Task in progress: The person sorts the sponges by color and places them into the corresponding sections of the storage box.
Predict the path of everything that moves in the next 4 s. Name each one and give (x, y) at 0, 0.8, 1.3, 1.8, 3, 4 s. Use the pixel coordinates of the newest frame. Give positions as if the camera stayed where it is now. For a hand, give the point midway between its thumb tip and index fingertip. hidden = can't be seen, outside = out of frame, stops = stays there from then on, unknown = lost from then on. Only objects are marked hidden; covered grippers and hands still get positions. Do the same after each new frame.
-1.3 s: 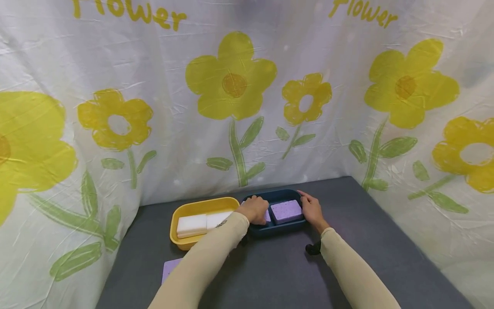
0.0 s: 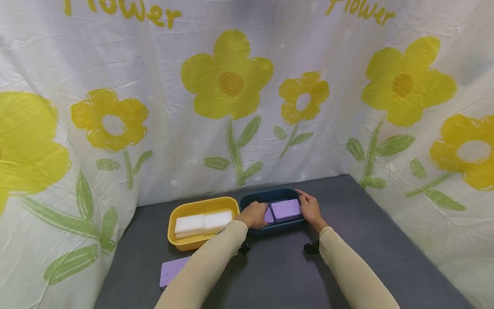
purple sponge: (174, 271) (174, 271) (174, 271) (174, 271) (174, 271) (173, 288)
left hand: (263, 216) (258, 207) (257, 210) (250, 215) (216, 247) (186, 270)

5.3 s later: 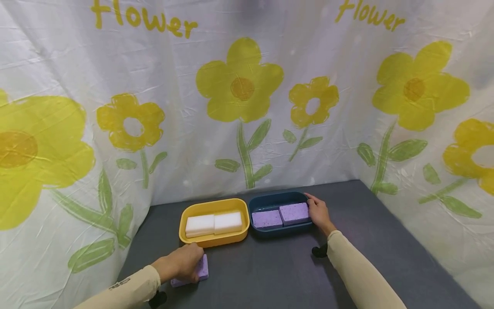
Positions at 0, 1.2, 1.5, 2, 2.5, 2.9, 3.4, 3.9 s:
purple sponge: (191, 270) (223, 239) (237, 229) (257, 214) (265, 210) (271, 213) (275, 214) hidden
left hand: (195, 271) (221, 243) (234, 235) (254, 219) (261, 216) (266, 217) (269, 218) unknown

